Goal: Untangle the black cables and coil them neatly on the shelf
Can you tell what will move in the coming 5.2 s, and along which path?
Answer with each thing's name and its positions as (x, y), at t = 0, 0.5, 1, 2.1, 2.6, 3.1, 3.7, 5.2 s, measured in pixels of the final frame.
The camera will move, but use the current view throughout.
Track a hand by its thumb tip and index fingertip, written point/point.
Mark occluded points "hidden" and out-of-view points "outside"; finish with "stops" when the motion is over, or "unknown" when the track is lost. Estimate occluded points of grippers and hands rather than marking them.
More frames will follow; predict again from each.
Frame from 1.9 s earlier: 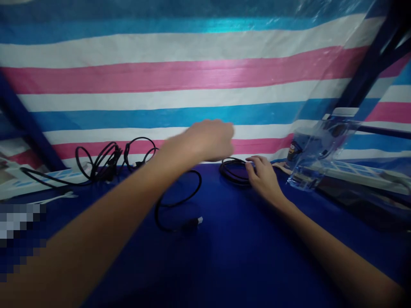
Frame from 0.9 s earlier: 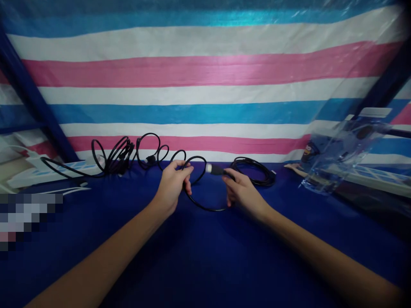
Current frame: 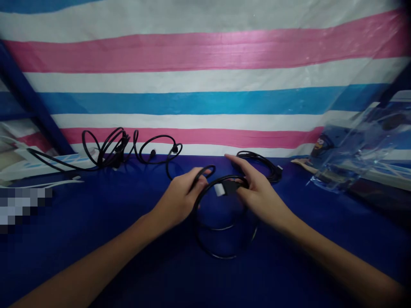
black HDMI cable: (215, 201) (221, 194) (228, 196) (225, 207) (222, 190) (215, 182) (219, 182) (218, 190)
left hand: (206, 178)/(209, 169) (188, 165)/(185, 151) (211, 175)/(209, 191) (220, 186)/(224, 179) (224, 213)/(210, 225) (199, 189)/(199, 191) (219, 177)/(221, 179) (216, 185)/(208, 194)
right hand: (232, 188)/(221, 159) (232, 173)/(224, 166) (229, 182)/(229, 185) (236, 182)/(229, 177) (227, 179)/(234, 196) (221, 189)/(217, 193) (223, 175)/(218, 176) (223, 194)/(218, 197)

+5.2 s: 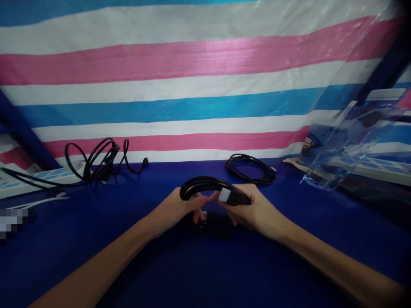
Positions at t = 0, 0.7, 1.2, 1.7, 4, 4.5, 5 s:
black HDMI cable: (211, 198) (210, 207) (260, 146) (252, 166) stops
black HDMI cable: (106, 161) (106, 161) (106, 161) (106, 161) (199, 131) (197, 120) (195, 111)
black HDMI cable: (77, 165) (77, 165) (77, 165) (77, 165) (77, 165) (135, 171) (165, 162)
left hand: (208, 193)/(201, 204) (189, 173)/(176, 202) (244, 143)/(238, 142) (240, 160)/(235, 157) (181, 133)/(182, 137) (168, 151)/(168, 150) (186, 53)/(208, 72)
right hand: (215, 203)/(211, 207) (215, 219)/(212, 223) (258, 144)/(259, 147) (253, 163)/(256, 162) (246, 67)/(236, 59) unknown

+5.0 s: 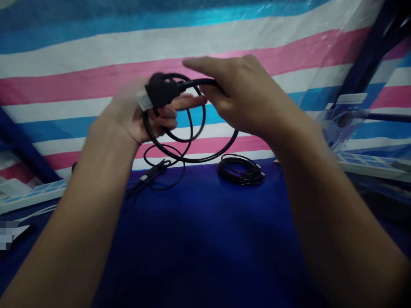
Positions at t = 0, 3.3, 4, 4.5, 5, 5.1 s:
black HDMI cable: (186, 120) (234, 142) (213, 152) (222, 144) (202, 129) (196, 125)
left hand: (165, 81)/(185, 94) (124, 102)/(134, 95) (193, 134)/(207, 112) (190, 120)/(199, 117) (168, 87)/(172, 94) (166, 83)/(171, 92)

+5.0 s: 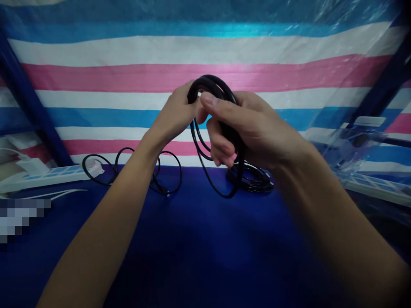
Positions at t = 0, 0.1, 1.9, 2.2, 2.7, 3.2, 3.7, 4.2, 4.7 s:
black HDMI cable: (217, 133) (211, 128) (165, 210) (199, 223) (184, 226) (213, 232) (210, 218) (224, 204) (219, 205)
left hand: (207, 92)/(208, 98) (207, 89)/(208, 96) (187, 167)/(189, 170) (203, 171)/(208, 173) (218, 198)/(234, 216) unknown
right hand: (195, 101)/(200, 131) (186, 110)/(196, 142) (221, 235)/(207, 245) (217, 210)/(211, 192) (221, 205)/(208, 201) (222, 199)/(217, 202) (212, 204)/(214, 215) (228, 208)/(218, 195) (223, 205)/(227, 216)

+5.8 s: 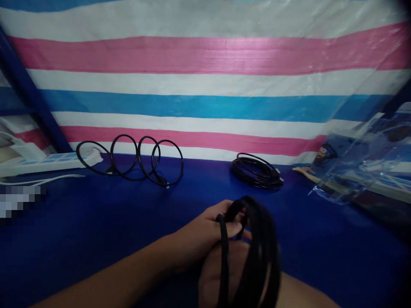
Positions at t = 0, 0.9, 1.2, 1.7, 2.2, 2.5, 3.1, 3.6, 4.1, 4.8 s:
black HDMI cable: (250, 244) (225, 213) (232, 214) (231, 201) (232, 204) (229, 207) (228, 204) (233, 205) (220, 202) (236, 202)
left hand: (246, 224)/(250, 213) (231, 213)/(228, 215) (223, 207)/(227, 208) (240, 200)/(232, 207) (215, 189)/(221, 189) (233, 195)/(226, 203) (223, 187)/(221, 195) (231, 197)/(240, 179) (208, 185)/(207, 186) (219, 191)/(206, 202)
right hand: (200, 284)/outside (227, 206)/(234, 227) (226, 210)/(253, 228) (232, 198)/(250, 207) (227, 206)/(253, 222) (231, 204)/(251, 213) (230, 186)/(232, 195) (228, 183)/(227, 188) (227, 189)/(222, 194) (234, 196)/(234, 206)

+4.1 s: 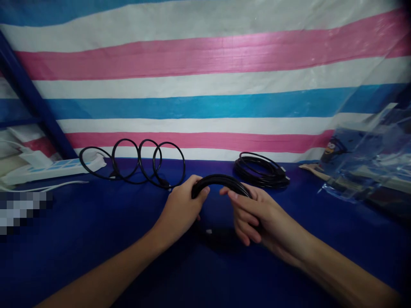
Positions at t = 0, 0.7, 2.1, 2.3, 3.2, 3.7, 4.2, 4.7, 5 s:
black HDMI cable: (222, 205) (236, 205) (265, 167) (264, 166) stops
black HDMI cable: (135, 163) (135, 163) (135, 163) (135, 163) (137, 164) (131, 171) (135, 179) (167, 207) (210, 198)
left hand: (209, 187)/(208, 188) (220, 193)/(207, 205) (253, 161)/(246, 157) (257, 157)/(250, 156) (169, 148)/(171, 134) (128, 160)/(133, 142) (118, 170)/(118, 159) (155, 182)/(166, 173) (199, 167)/(208, 154)
right hand: (227, 191)/(223, 196) (235, 199)/(236, 209) (259, 159)/(262, 160) (262, 156)/(261, 158) (247, 172)/(240, 164) (199, 211)/(198, 210) (202, 211)/(199, 212) (210, 189)/(211, 179) (223, 185)/(218, 180)

